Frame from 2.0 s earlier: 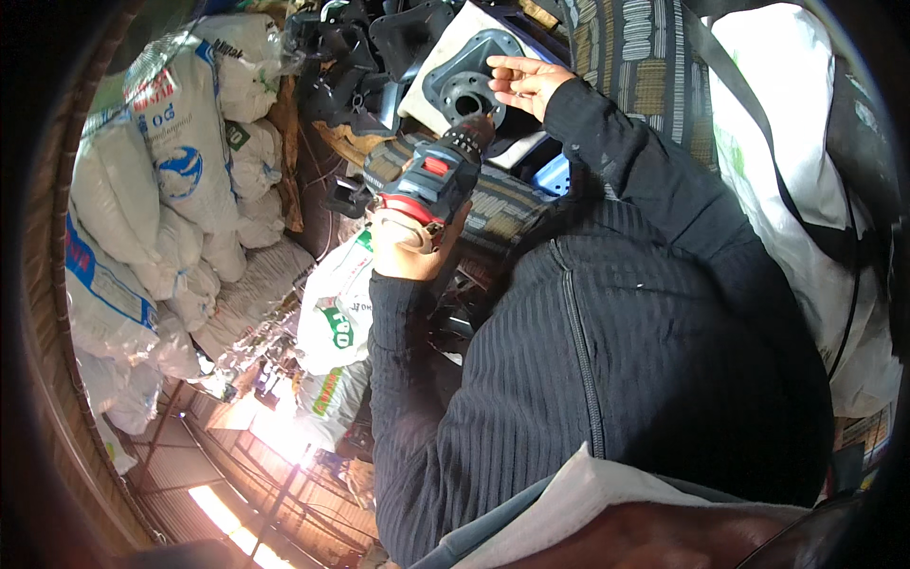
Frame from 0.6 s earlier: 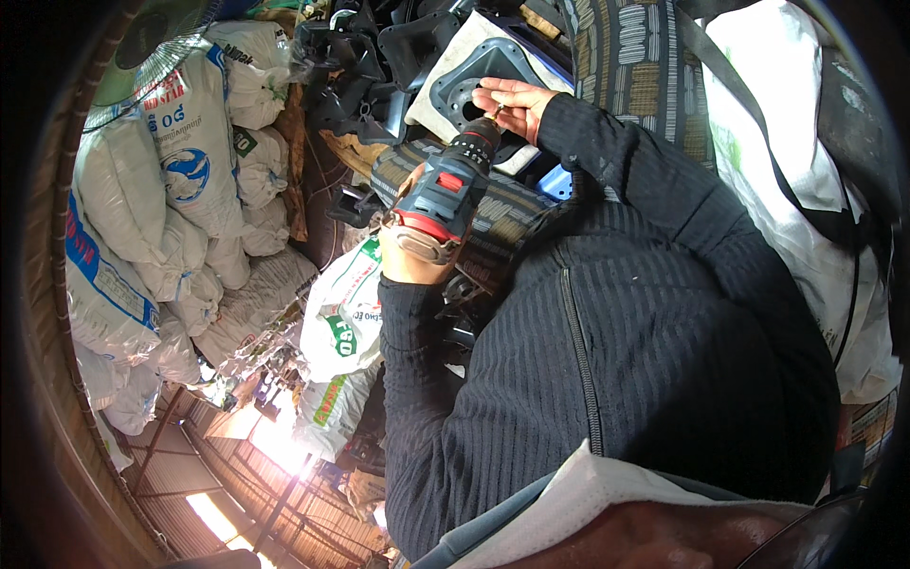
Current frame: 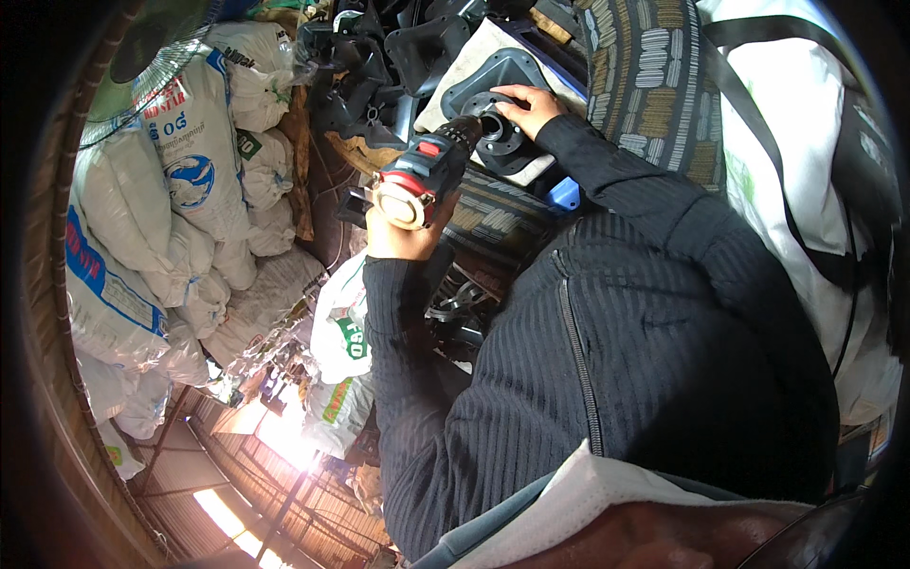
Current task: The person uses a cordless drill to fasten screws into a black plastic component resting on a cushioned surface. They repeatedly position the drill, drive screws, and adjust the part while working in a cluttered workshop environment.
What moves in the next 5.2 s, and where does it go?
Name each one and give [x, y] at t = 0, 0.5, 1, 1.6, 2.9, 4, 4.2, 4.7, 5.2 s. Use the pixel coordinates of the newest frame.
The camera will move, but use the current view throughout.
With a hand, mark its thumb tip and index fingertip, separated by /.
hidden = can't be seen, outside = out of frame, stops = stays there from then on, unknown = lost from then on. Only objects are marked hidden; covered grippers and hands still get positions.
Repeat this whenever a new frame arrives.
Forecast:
blue and red cordless drill: [425, 171] [440, 151] [451, 162] [539, 254] [517, 264] stops
black plastic horn with flange: [500, 100] [502, 97] [508, 102] [478, 70] [356, 204] [374, 211] stops
black square plastic horn: hidden hidden hidden hidden hidden [474, 103] [511, 84] [518, 96] [518, 96]
left hand: [450, 196]/[434, 170] [444, 180]/[436, 152] [451, 180]/[454, 150] [518, 296]/[496, 243] [396, 201]/[385, 208] [490, 155]/[479, 137] [448, 215]/[429, 198] [440, 262]/[438, 263] [401, 248]/[396, 242]
right hand: [500, 105]/[497, 90] [504, 112]/[499, 97] [508, 117]/[504, 102] [520, 58]/[508, 39] [576, 75]/[580, 31] [510, 78]/[464, 52] [529, 74]/[496, 54] [519, 86]/[486, 59] [593, 191]/[561, 160]

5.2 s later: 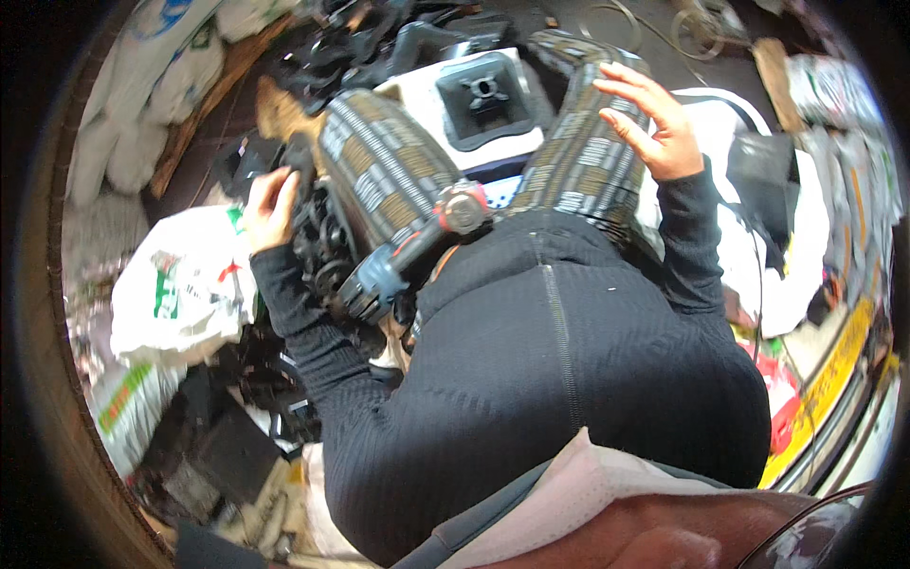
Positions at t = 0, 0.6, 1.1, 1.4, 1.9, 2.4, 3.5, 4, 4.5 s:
round black perforated flange: [296, 168] [500, 92] [483, 89] stops
left hand: [302, 180]/[299, 173] [480, 105]/[477, 90] [451, 73]/[448, 64] [396, 90]/[396, 82] [391, 121]/[390, 114] [401, 126]/[399, 120] [477, 111]/[471, 98] [481, 107]/[474, 102] [502, 133]/[494, 127]
right hand: [612, 117]/[608, 85] [768, 179]/[772, 173] [751, 162]/[753, 160] [753, 161]/[755, 162] [766, 164]/[766, 169] [779, 163]/[774, 173] [472, 81]/[471, 98] [481, 78]/[450, 81] [466, 90]/[435, 98]

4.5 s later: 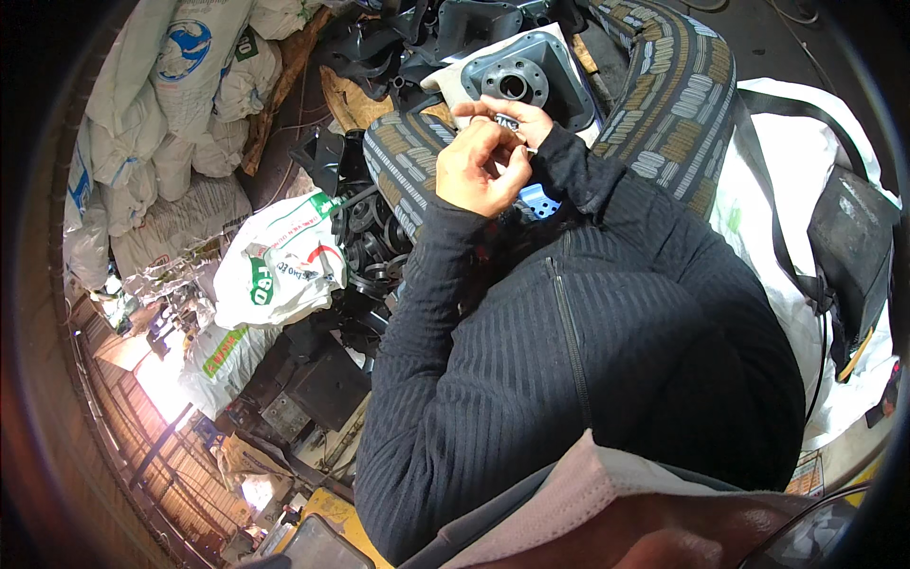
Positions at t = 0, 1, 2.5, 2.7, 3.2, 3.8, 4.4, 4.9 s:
blue and red cordless drill: [471, 233] [471, 233] [471, 233] [471, 233] [471, 233] [471, 233] [471, 233] [398, 155]
round black perforated flange: [515, 85] [515, 85] [495, 88] [496, 88] [505, 93] [512, 91] stops
handful of silver screws: [505, 122] hidden hidden hidden hidden hidden hidden [567, 93]
left hand: [522, 156]/[511, 150] [474, 146]/[474, 138] [468, 80]/[469, 80] [469, 79]/[469, 79] [474, 80]/[474, 78] [479, 75]/[486, 81] [435, 224]/[442, 192] [425, 186]/[427, 157]
right hand: [487, 97]/[454, 112] [484, 140]/[488, 142] [513, 76]/[522, 89] [513, 76]/[523, 87] [517, 83]/[531, 94] [525, 86]/[542, 98] stops

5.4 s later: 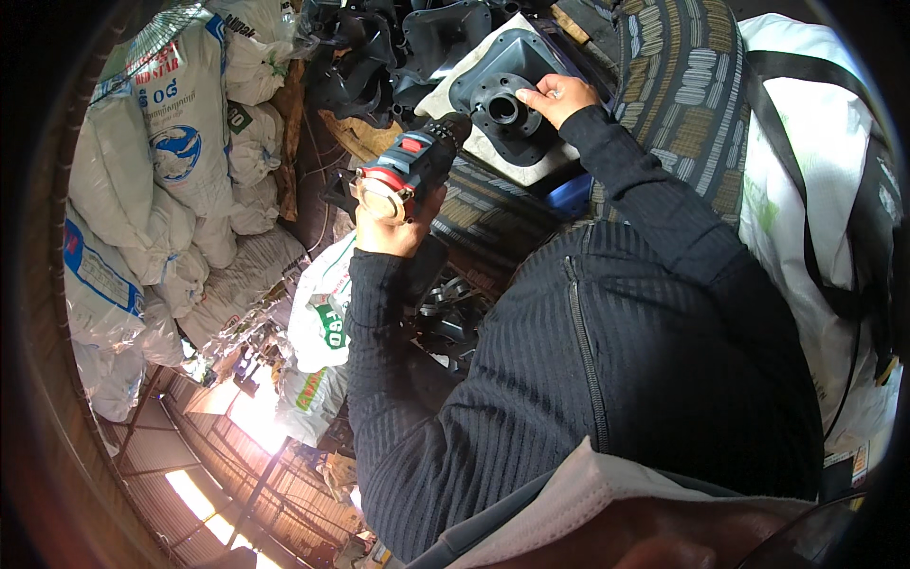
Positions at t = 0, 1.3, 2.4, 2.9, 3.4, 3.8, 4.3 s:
blue and red cordless drill: [409, 165] [403, 150] [427, 186] [456, 206] [425, 206] [418, 210] [409, 233]
handful of silver screws: [555, 94] [552, 95] [568, 95] [553, 115] [549, 123] [549, 136] [545, 143]
left hand: [431, 194]/[417, 166] [423, 181]/[419, 151] [460, 220]/[446, 186] [487, 248]/[469, 208] [460, 232]/[450, 226] [456, 248]/[443, 232] [444, 265]/[432, 243]
right hand: [515, 94]/[537, 100] [513, 96]/[535, 102] [552, 60]/[520, 69] [544, 77]/[501, 83] [524, 98]/[497, 95] [518, 114]/[488, 110] [510, 122]/[483, 125]

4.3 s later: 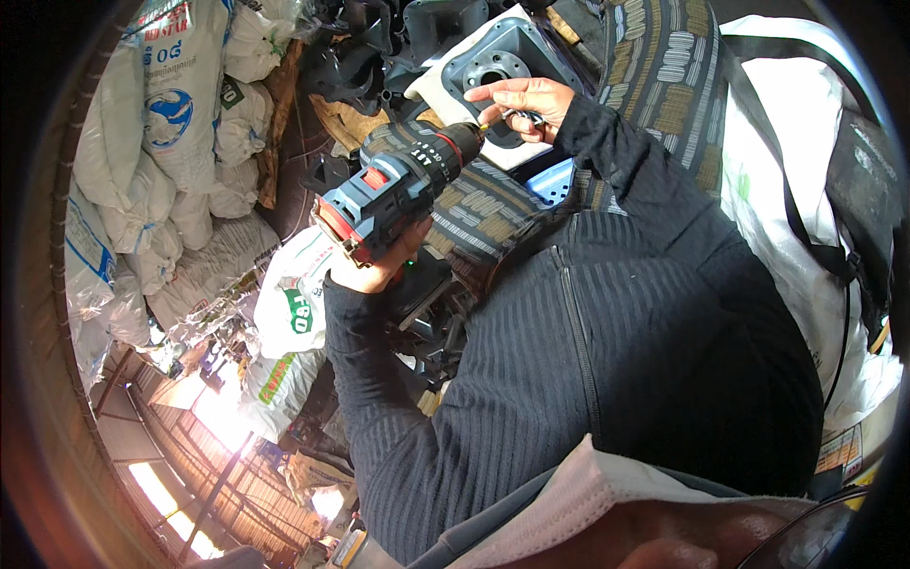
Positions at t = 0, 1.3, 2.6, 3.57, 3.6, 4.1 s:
blue and red cordless drill: [388, 192] [424, 137] [420, 162] [404, 171] [406, 171] [431, 170]
handful of silver screws: [530, 118] hidden [551, 89] [524, 119] [523, 121] [527, 114]
left hand: [421, 226]/[410, 204] [440, 173]/[429, 147] [447, 192]/[427, 163] [438, 203]/[425, 188] [440, 203]/[426, 188] [454, 209]/[433, 180]
right hand: [499, 95]/[472, 98] [509, 72]/[519, 84] [544, 53]/[526, 59] [498, 94]/[480, 99] [496, 98]/[478, 103] [511, 83]/[492, 89]

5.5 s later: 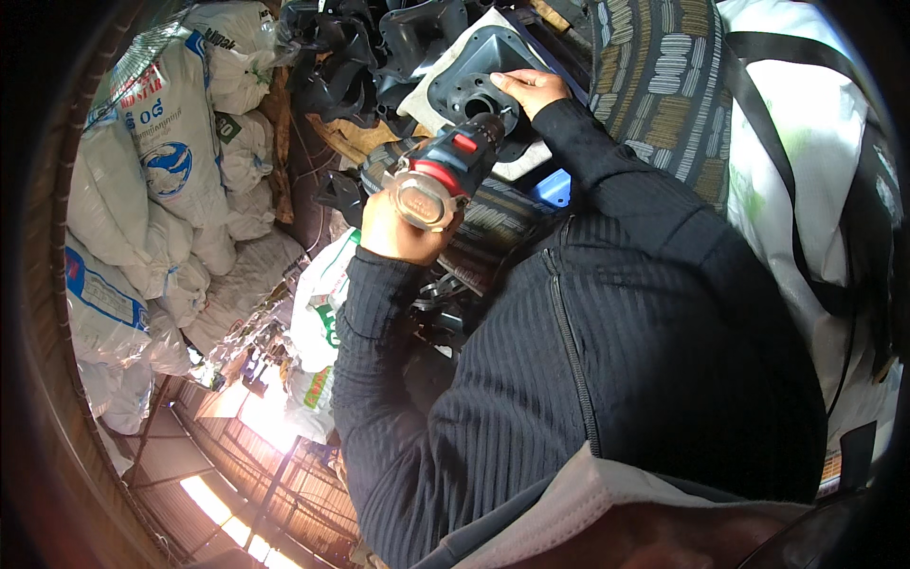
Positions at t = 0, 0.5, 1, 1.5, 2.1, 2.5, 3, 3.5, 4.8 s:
blue and red cordless drill: [445, 168] [468, 186] [454, 158] [452, 169] [421, 188] [430, 187] [467, 203] [408, 154] [425, 140]
handful of silver screws: hidden hidden hidden hidden [525, 97] [523, 112] [523, 116] hidden hidden
left hand: [456, 207]/[440, 183] [471, 211]/[461, 151] [458, 198]/[454, 162] [470, 198]/[453, 177] [458, 227]/[443, 212] [459, 222]/[444, 200] [469, 230]/[441, 178] [429, 192]/[415, 164] [437, 189]/[418, 160]
right hand: [492, 78]/[500, 79] [497, 86]/[501, 91] [488, 79]/[498, 81] [491, 82]/[497, 85] [509, 68]/[483, 68] [499, 79]/[478, 81] [491, 88]/[473, 95] [506, 75]/[504, 72] [490, 82]/[498, 79]

